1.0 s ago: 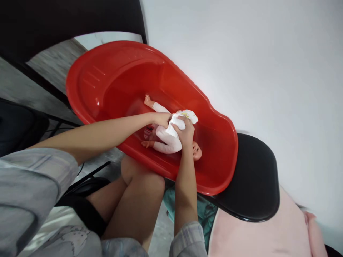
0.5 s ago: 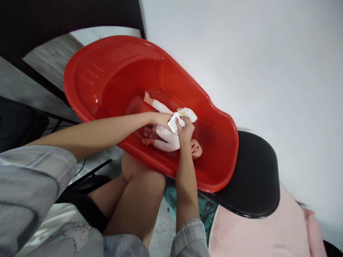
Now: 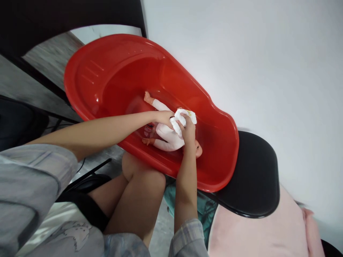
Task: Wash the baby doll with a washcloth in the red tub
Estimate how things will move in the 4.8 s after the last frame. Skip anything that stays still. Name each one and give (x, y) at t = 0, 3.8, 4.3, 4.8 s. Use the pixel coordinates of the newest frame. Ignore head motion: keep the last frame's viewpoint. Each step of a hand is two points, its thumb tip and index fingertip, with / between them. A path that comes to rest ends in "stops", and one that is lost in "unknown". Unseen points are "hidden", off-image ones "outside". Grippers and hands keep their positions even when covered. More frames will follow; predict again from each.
white washcloth: (183, 120) (145, 124) (183, 113) (186, 116)
baby doll in white outfit: (171, 136) (175, 129) (173, 131) (170, 134)
right hand: (177, 120)/(180, 114) (152, 129)/(141, 126) (190, 117)/(186, 110) (173, 115)/(188, 109)

